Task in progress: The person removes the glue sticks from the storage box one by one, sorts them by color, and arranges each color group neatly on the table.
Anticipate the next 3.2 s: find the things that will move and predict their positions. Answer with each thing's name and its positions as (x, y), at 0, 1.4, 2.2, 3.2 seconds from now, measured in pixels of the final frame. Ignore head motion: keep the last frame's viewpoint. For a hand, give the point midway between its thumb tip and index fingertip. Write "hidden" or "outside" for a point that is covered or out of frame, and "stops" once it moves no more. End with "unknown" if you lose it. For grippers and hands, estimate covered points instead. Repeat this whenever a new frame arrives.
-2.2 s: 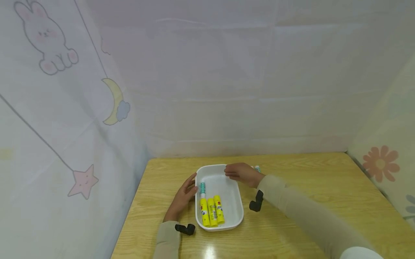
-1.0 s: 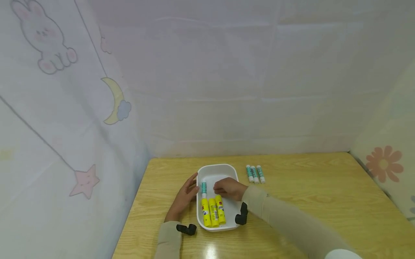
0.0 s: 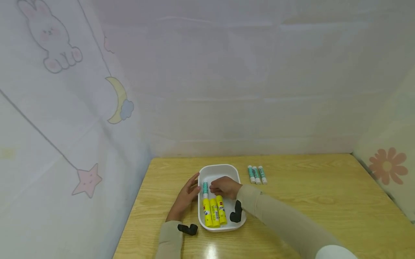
teal and white glue stick: (206, 190) (204, 188) (203, 188) (226, 158)
right hand: (207, 185) (199, 185) (198, 185) (222, 157)

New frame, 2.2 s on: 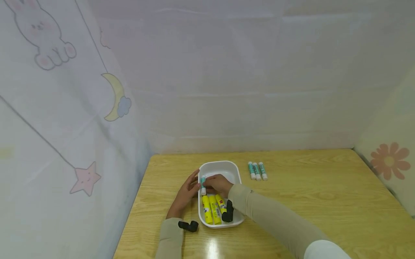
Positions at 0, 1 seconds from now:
teal and white glue stick: (203, 186) (225, 156)
right hand: (198, 183) (221, 154)

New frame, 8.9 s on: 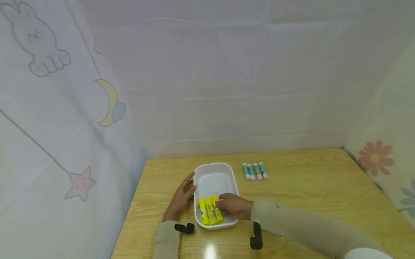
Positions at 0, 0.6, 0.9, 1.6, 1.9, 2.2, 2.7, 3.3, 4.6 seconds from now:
yellow glue stick: (217, 209) (217, 208) (217, 208) (216, 207) (216, 205) (215, 204) (216, 196) (232, 170) (250, 185)
right hand: (212, 202) (211, 202) (211, 202) (210, 202) (209, 200) (209, 198) (211, 191) (226, 167) (246, 180)

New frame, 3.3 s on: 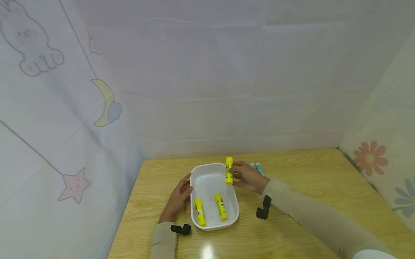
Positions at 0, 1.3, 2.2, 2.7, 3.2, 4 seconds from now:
yellow glue stick: (229, 170) (247, 185) (248, 194) stops
right hand: (224, 167) (243, 181) (243, 190) stops

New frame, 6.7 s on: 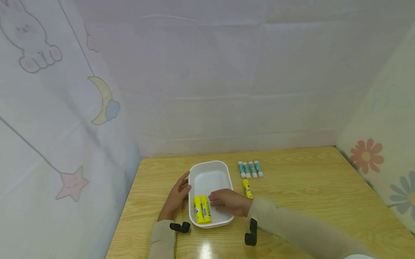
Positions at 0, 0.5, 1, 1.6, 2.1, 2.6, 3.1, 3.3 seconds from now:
right hand: (205, 197) (202, 199) (201, 200) (200, 204) (199, 204) (199, 204) stops

